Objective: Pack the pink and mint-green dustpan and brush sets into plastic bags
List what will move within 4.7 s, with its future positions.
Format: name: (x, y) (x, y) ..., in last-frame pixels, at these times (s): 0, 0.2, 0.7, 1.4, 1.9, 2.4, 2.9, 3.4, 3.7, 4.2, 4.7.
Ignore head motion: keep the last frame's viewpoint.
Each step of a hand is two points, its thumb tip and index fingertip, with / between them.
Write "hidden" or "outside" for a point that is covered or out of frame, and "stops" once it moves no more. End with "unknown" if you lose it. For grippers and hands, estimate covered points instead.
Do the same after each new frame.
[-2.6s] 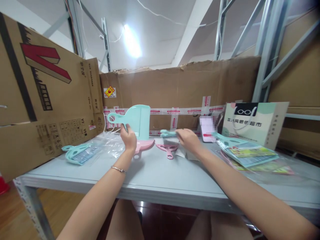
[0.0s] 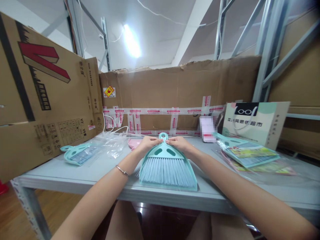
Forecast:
mint-green dustpan: (167, 165) (167, 159) (158, 135) (158, 136) (161, 143) (159, 142) (159, 140) (160, 138) (161, 137) (165, 134) (176, 137)
mint-green hand brush: (166, 161) (166, 156) (157, 135) (157, 136) (160, 142) (158, 142) (157, 139) (159, 135) (160, 134) (162, 132) (175, 136)
colorful label card with white back: (181, 151) (181, 151) (181, 151) (184, 143) (183, 136) (166, 147) (163, 145) (164, 139) (164, 140) (166, 133) (190, 175)
left hand: (164, 140)/(163, 143) (165, 142)/(165, 144) (149, 128)/(147, 131) (150, 129)/(148, 132) (156, 134)/(154, 135) (158, 134)/(156, 136) (157, 132)/(155, 136) (157, 131)/(155, 130) (161, 138)/(155, 130) (156, 128)/(154, 128) (151, 132)/(152, 127)
right hand: (161, 143)/(163, 145) (164, 136)/(164, 139) (183, 153)/(189, 144) (185, 141)/(181, 134) (175, 135)/(176, 132) (164, 139)/(168, 139) (164, 137)/(168, 138) (167, 136)/(174, 137) (167, 136)/(175, 136) (171, 134)/(172, 131) (180, 136)/(184, 134)

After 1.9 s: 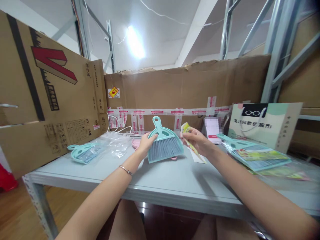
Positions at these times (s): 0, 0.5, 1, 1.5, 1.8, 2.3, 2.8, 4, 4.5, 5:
mint-green dustpan: (165, 143) (163, 143) (163, 141) (164, 138) (165, 138) (169, 135) (180, 138) (174, 139) stops
mint-green hand brush: (164, 143) (162, 142) (161, 140) (163, 136) (164, 135) (166, 132) (179, 137) (171, 136) stops
colorful label card with white back: (188, 137) (170, 148) (167, 146) (168, 140) (168, 140) (170, 134) (195, 177) (177, 139) (178, 137) (178, 141)
clear plastic bag: (113, 142) (113, 142) (113, 142) (113, 142) (113, 142) (113, 142) (113, 142) (113, 142) (113, 142) (107, 140)
left hand: (160, 135)/(158, 136) (162, 134)/(160, 136) (161, 133)/(159, 136) (161, 131)/(159, 130) (165, 139)/(159, 131) (160, 129)/(158, 129) (155, 133)/(156, 128) (172, 147)/(180, 148) (173, 149)/(182, 150) (123, 141)/(124, 139)
right hand: (180, 136)/(180, 133) (168, 139)/(173, 140) (169, 138)/(172, 139) (172, 137)/(178, 138) (171, 137)/(179, 137) (175, 135)/(176, 132) (184, 137)/(189, 135) (181, 136)/(176, 134) (175, 139)/(175, 135) (178, 138)/(178, 134)

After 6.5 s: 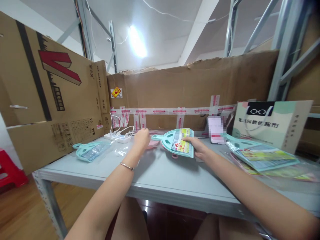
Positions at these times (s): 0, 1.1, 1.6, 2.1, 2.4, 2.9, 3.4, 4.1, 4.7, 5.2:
mint-green dustpan: (178, 141) (182, 132) (179, 135) (176, 138) (176, 140) (174, 137) (172, 137) (173, 137) (174, 131) (172, 130)
mint-green hand brush: (175, 140) (179, 130) (177, 132) (174, 135) (174, 138) (173, 135) (171, 135) (173, 135) (173, 128) (171, 127)
colorful label card with white back: (183, 141) (184, 134) (182, 137) (177, 142) (176, 144) (170, 135) (174, 141) (173, 138) (174, 132) (172, 132)
clear plastic bag: (131, 145) (163, 123) (168, 130) (170, 133) (172, 136) (172, 136) (171, 136) (173, 137) (174, 132) (171, 131)
left hand: (146, 134)/(147, 135) (155, 126)/(151, 123) (178, 142)/(176, 140) (170, 145)/(169, 140) (165, 138)/(165, 140) (164, 139)/(162, 136) (163, 141)/(157, 137) (166, 139)/(160, 137) (161, 132)/(159, 128) (161, 134)/(162, 134)
right hand: (180, 140)/(179, 137) (184, 132)/(186, 129) (180, 135)/(181, 132) (183, 136)/(183, 135) (183, 138)/(181, 138) (186, 140)/(183, 137) (182, 136)/(178, 136) (182, 138)/(182, 138) (184, 136)/(185, 136) (182, 135)/(183, 134)

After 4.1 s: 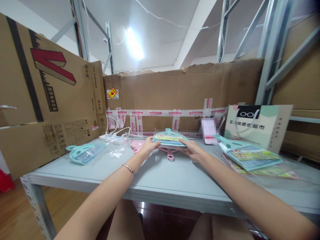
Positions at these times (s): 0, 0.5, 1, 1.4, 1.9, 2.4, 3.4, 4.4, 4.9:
mint-green dustpan: (170, 139) (171, 132) (168, 131) (165, 132) (166, 134) (165, 132) (167, 137) (189, 128) (225, 119)
mint-green hand brush: (170, 137) (170, 129) (167, 129) (165, 130) (165, 131) (164, 130) (166, 135) (189, 125) (224, 115)
colorful label card with white back: (170, 139) (171, 133) (168, 133) (165, 135) (167, 138) (165, 136) (167, 145) (188, 132) (225, 122)
clear plastic bag: (170, 138) (170, 133) (168, 133) (165, 133) (166, 134) (165, 133) (167, 138) (189, 128) (225, 119)
left hand: (163, 140)/(157, 138) (158, 133)/(156, 130) (158, 135)/(159, 135) (154, 134)/(151, 127) (157, 137)/(153, 135) (155, 138)/(152, 133) (155, 148)/(157, 139) (139, 132)/(139, 128) (140, 132)/(141, 129)
right hand: (178, 139)/(178, 139) (181, 138)/(181, 138) (178, 136)/(179, 135) (173, 140)/(176, 134) (173, 144)/(176, 136) (177, 136)/(178, 138) (180, 144)/(180, 138) (198, 137)/(200, 133) (238, 129)/(244, 125)

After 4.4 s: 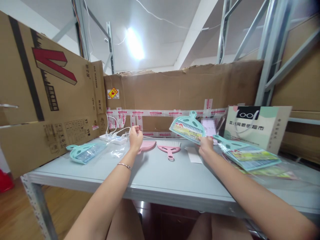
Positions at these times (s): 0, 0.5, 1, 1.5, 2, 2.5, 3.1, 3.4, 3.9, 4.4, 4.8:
mint-green dustpan: (189, 128) (225, 119) (236, 136) (246, 151) stops
mint-green hand brush: (190, 125) (224, 116) (233, 133) (242, 148) stops
colorful label card with white back: (188, 132) (224, 123) (239, 139) (254, 155) stops
clear plastic bag: (189, 128) (225, 119) (236, 136) (246, 151) stops
pink dustpan: (146, 145) (146, 145) (146, 145) (142, 146) (165, 133) (177, 146) (153, 127) (150, 125) (164, 136) (172, 143) (172, 147)
left hand: (139, 132)/(140, 128) (140, 131)/(142, 129) (142, 133)/(144, 131) (153, 150)/(154, 150) (150, 138)/(157, 137) (157, 132)/(160, 129) (141, 127)/(143, 128) (138, 126)/(140, 126) (156, 133)/(159, 131) (168, 141)/(170, 132) (167, 139)/(167, 134)
right hand: (198, 137)/(200, 133) (238, 129)/(243, 126) unknown

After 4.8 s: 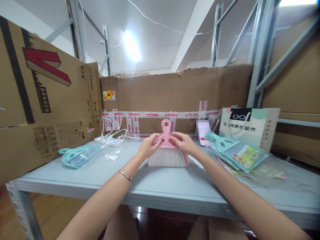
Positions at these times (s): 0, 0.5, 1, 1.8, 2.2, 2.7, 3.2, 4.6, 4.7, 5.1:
left hand: (163, 141)/(164, 136) (163, 140)/(164, 136) (167, 132)/(163, 142) (167, 131)/(167, 134) (168, 130)/(167, 131) (168, 130)/(167, 131) (167, 130)/(166, 128) (167, 135)/(167, 141) stops
right hand: (170, 137)/(168, 134) (166, 132)/(165, 133) (164, 132)/(164, 135) (167, 132)/(163, 134) (169, 133)/(165, 130) (169, 133)/(165, 131) (168, 130)/(165, 130) (168, 131)/(169, 133) (168, 131)/(169, 132) (168, 128)/(168, 133)

